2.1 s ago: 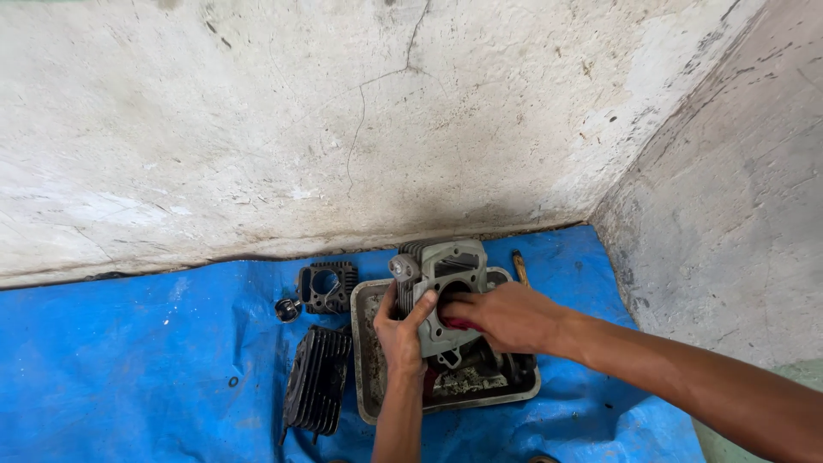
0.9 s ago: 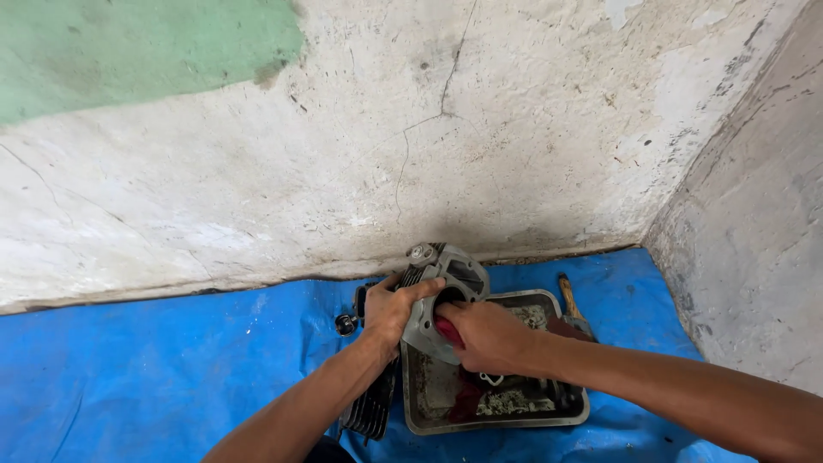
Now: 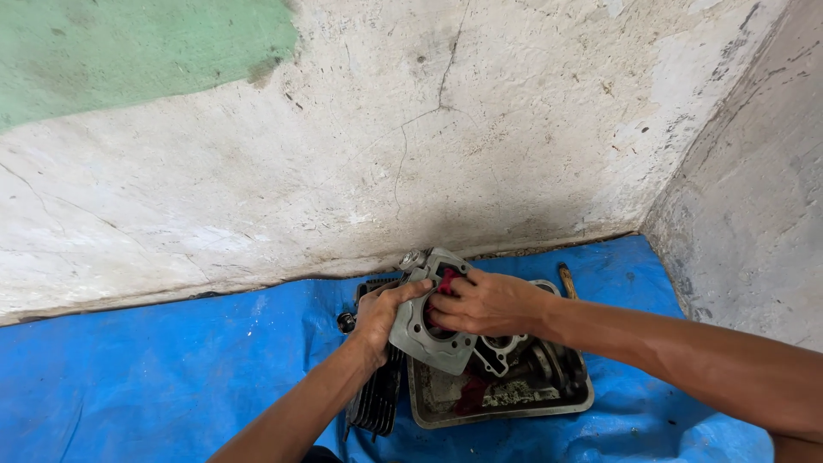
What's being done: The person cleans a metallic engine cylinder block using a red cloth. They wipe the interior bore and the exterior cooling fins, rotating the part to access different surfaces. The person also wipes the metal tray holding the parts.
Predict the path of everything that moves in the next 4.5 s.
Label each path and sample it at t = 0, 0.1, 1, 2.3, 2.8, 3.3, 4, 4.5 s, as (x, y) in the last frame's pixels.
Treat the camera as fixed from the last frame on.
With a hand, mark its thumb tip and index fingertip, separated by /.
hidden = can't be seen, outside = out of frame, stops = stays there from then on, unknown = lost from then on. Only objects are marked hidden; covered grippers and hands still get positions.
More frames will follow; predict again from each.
red cloth: (446, 286) (445, 290) (443, 307) (434, 303) (447, 305) (460, 307) (452, 317) (447, 324)
left hand: (424, 284)/(424, 289) (425, 288)/(430, 298) (424, 282)/(427, 290) (414, 273)/(421, 275) (431, 279)/(410, 278) (425, 279)/(422, 281) (441, 302)/(414, 283) (430, 288)/(406, 282)
right hand: (458, 317)/(439, 311) (461, 320)/(440, 315) (468, 333)/(451, 326) (457, 328)/(439, 296) (463, 366)/(453, 332) (461, 323)/(448, 299) (469, 374)/(457, 351) (440, 362)/(436, 315)

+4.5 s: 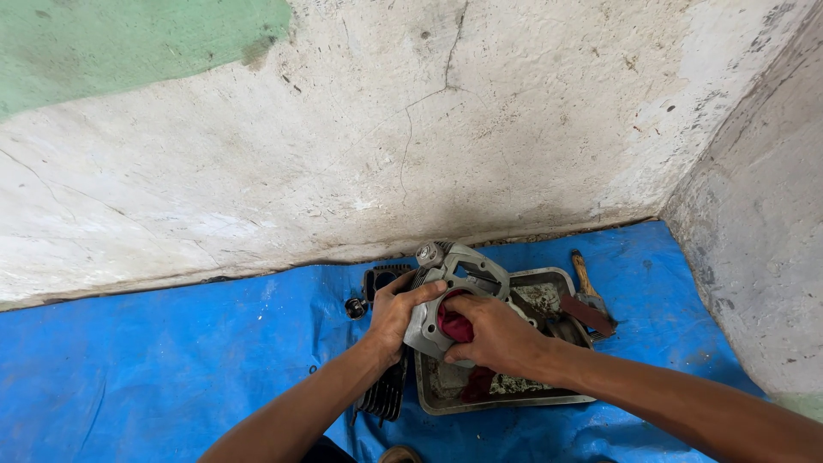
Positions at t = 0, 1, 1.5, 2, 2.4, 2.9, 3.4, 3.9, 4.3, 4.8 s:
silver finned engine cylinder block: (450, 300) (441, 299) (450, 301) (499, 303) (496, 323) (468, 305) (438, 287) (447, 296) (439, 299) (438, 309)
red cloth: (457, 324) (460, 291) (459, 297) (470, 306) (473, 315) (533, 256) (472, 284) (485, 361) (486, 313) (466, 284)
left hand: (439, 287)/(416, 277) (428, 282)/(427, 277) (433, 278)/(441, 290) (409, 260)/(434, 266) (435, 280)/(480, 295) (434, 272)/(462, 288) (429, 270)/(418, 275) (453, 292)/(434, 290) (440, 283)/(431, 290) (425, 279)/(435, 295)
right hand: (448, 364)/(445, 314) (481, 355)/(443, 317) (446, 369)/(438, 323) (532, 254)/(496, 270) (502, 239)/(480, 263) (536, 215)/(517, 235) (469, 349)/(450, 289) (456, 339)/(469, 323) (475, 319)/(475, 292) (497, 350)/(457, 302)

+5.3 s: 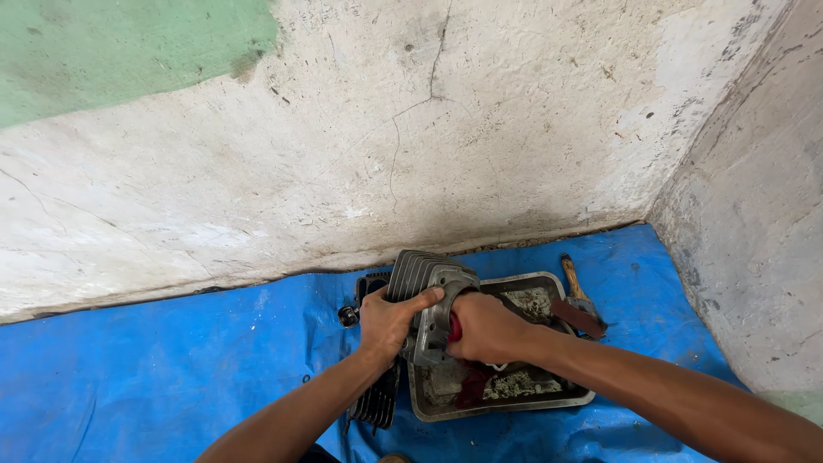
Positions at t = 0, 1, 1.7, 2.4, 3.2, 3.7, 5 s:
silver finned engine cylinder block: (431, 300) (430, 306) (416, 295) (412, 301) (413, 299) (419, 299) (426, 290)
red cloth: (455, 327) (498, 272) (460, 296) (441, 276) (443, 278) (450, 280) (463, 275)
left hand: (436, 294)/(421, 293) (409, 275)/(421, 288) (431, 284)/(412, 288) (410, 265)/(408, 280) (411, 263)/(406, 276) (420, 266)/(417, 277) (396, 253)/(420, 277)
right hand: (453, 352)/(450, 325) (505, 302)/(508, 257) (435, 335)/(433, 305) (441, 281)/(454, 251) (442, 305)/(451, 276) (446, 300)/(457, 275) (456, 289)/(471, 264)

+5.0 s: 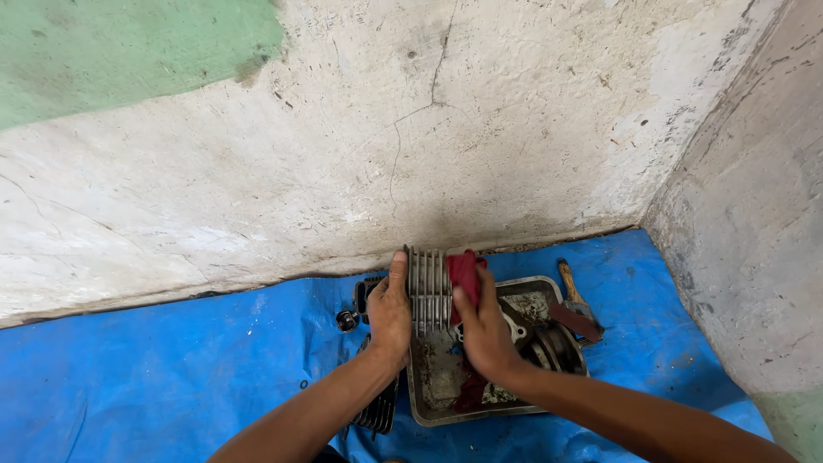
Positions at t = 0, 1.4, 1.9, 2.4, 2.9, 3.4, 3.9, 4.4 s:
silver finned engine cylinder block: (428, 292) (453, 293) (437, 309) (430, 294) (432, 294) (437, 293) (454, 305) (438, 294)
red cloth: (464, 277) (494, 280) (466, 306) (466, 279) (466, 283) (474, 294) (492, 262) (481, 258)
left hand: (398, 255)/(421, 279) (446, 283)/(436, 308) (401, 259)/(448, 281) (406, 264)/(432, 278) (412, 266)/(431, 279) (419, 267)/(436, 282) (414, 281)/(442, 284) (424, 264)/(438, 277)
right hand: (458, 291)/(472, 265) (481, 270)/(465, 270) (469, 329)/(465, 302) (459, 287)/(470, 264) (462, 297)/(483, 271) (464, 315)/(471, 282) (485, 272)/(487, 252) (477, 255)/(474, 247)

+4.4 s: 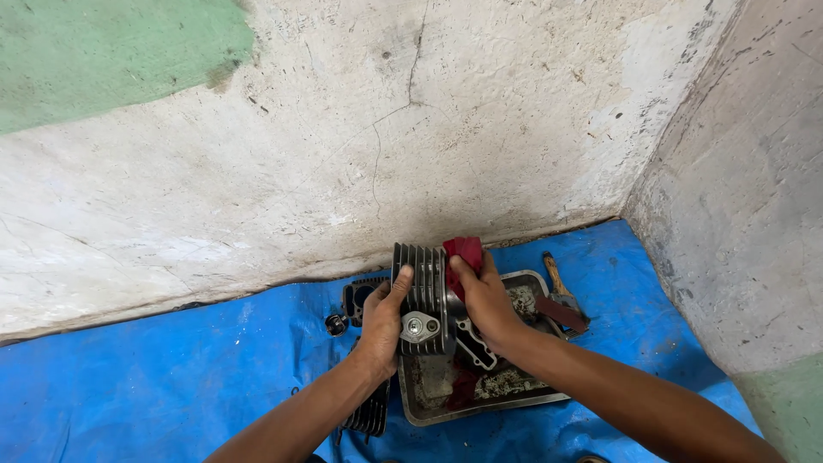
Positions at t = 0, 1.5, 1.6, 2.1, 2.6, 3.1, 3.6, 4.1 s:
silver finned engine cylinder block: (422, 298) (415, 306) (415, 304) (418, 304) (404, 285) (395, 284) (382, 283) (370, 284)
red cloth: (463, 260) (448, 296) (449, 277) (416, 241) (460, 224) (452, 251) (386, 282) (411, 294)
left hand: (405, 269)/(422, 281) (410, 279)/(428, 300) (414, 279)/(425, 292) (392, 276)/(417, 286) (354, 262)/(386, 265) (349, 260)/(384, 261) (349, 259)/(387, 260) (328, 260)/(363, 258)
right hand: (458, 257)/(457, 249) (442, 307)/(451, 282) (442, 283)/(452, 263) (431, 269)/(411, 248) (464, 240)/(462, 212) (460, 252)/(456, 233) (406, 318)/(380, 284) (433, 327)/(409, 306)

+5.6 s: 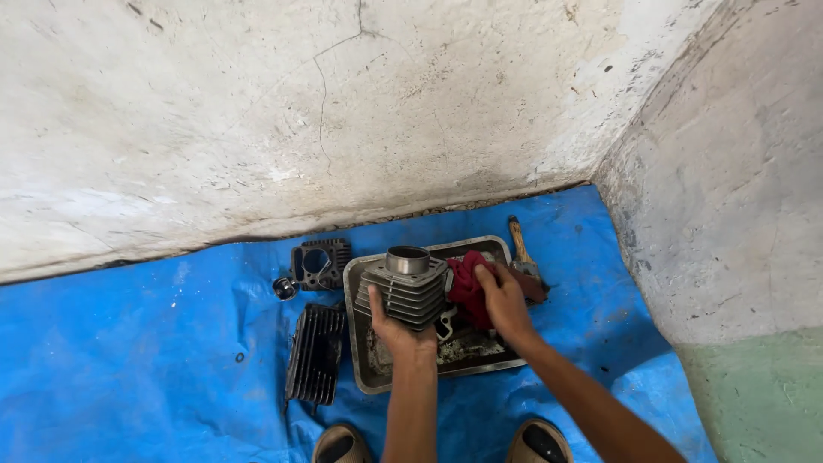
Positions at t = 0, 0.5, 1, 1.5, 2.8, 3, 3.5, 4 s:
silver finned engine cylinder block: (404, 288) (400, 288) (404, 291) (402, 306) (398, 309) stops
red cloth: (469, 286) (454, 265) (451, 264) (449, 274) (484, 278) (442, 280) (448, 287) (463, 291)
left hand: (369, 288)/(390, 266) (370, 299)/(387, 274) (376, 302)/(393, 280) (375, 319)/(392, 296) stops
right hand: (482, 267)/(492, 261) (442, 266)/(456, 258) (444, 267)/(453, 255) (441, 279)/(448, 270) (494, 258)/(483, 260) (438, 291)/(440, 267) (443, 300)/(443, 281) (463, 284)/(455, 275)

